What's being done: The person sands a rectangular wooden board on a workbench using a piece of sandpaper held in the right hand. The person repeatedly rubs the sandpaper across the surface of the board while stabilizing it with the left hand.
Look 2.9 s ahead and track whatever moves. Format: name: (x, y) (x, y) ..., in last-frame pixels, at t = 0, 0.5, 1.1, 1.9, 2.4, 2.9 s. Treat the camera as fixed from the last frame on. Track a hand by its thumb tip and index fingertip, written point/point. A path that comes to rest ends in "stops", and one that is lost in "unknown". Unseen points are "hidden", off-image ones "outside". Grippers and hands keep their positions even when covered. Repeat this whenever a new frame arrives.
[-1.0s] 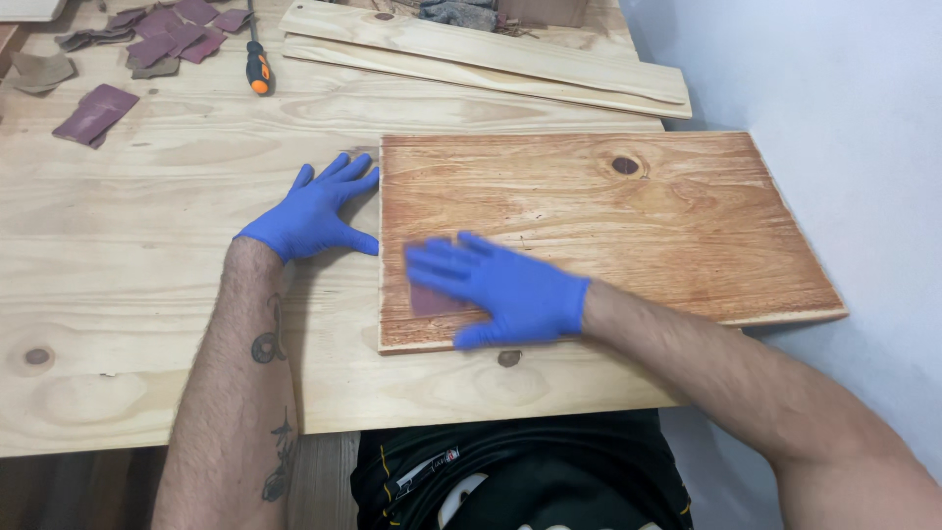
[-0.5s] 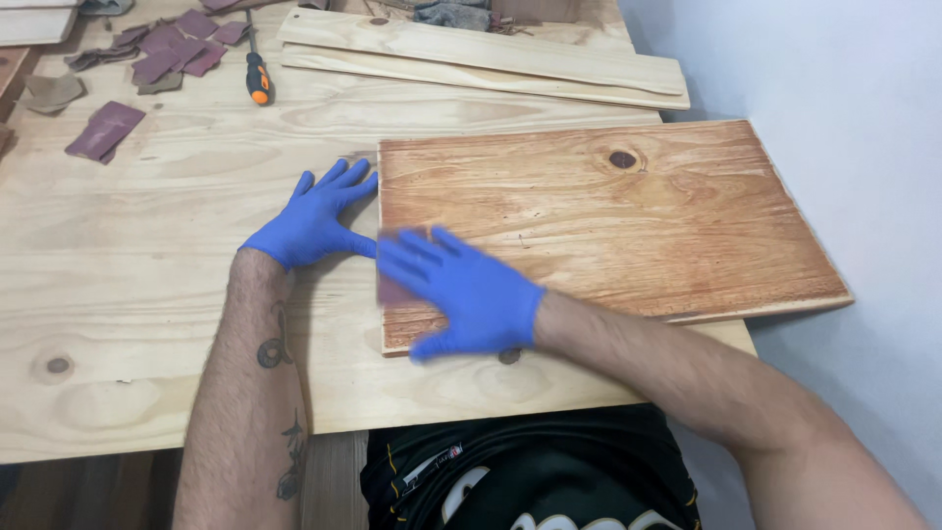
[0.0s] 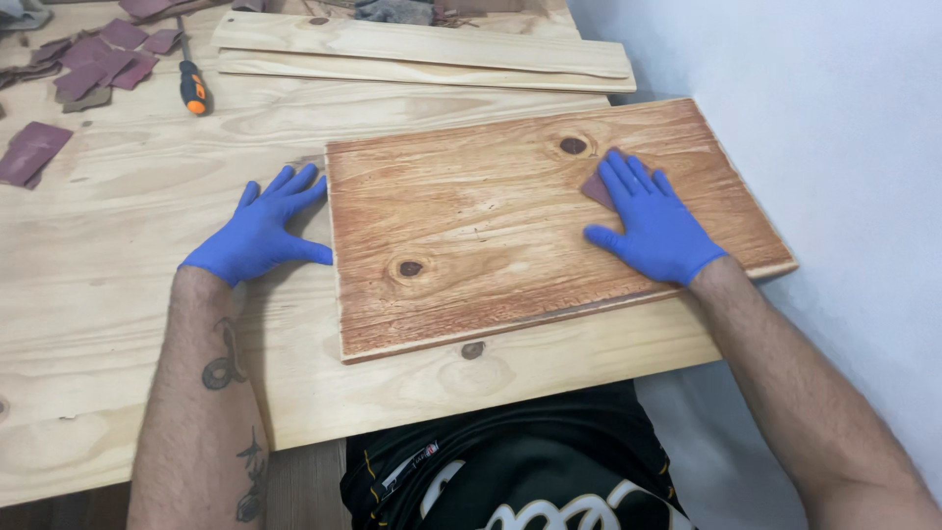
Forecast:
maroon sandpaper piece: (608, 187) (680, 255) (629, 272) (503, 296) hidden hidden
left hand: (344, 261)/(330, 176) (330, 262)/(330, 179) (328, 260)/(330, 178) (534, 360)/(552, 280) (484, 194)/(436, 140) (508, 166)/(466, 121)
right hand: (580, 239)/(595, 175) (640, 307)/(672, 234) (572, 331)/(632, 249) (655, 300)/(675, 246) (649, 300)/(675, 243) (641, 299)/(674, 246)

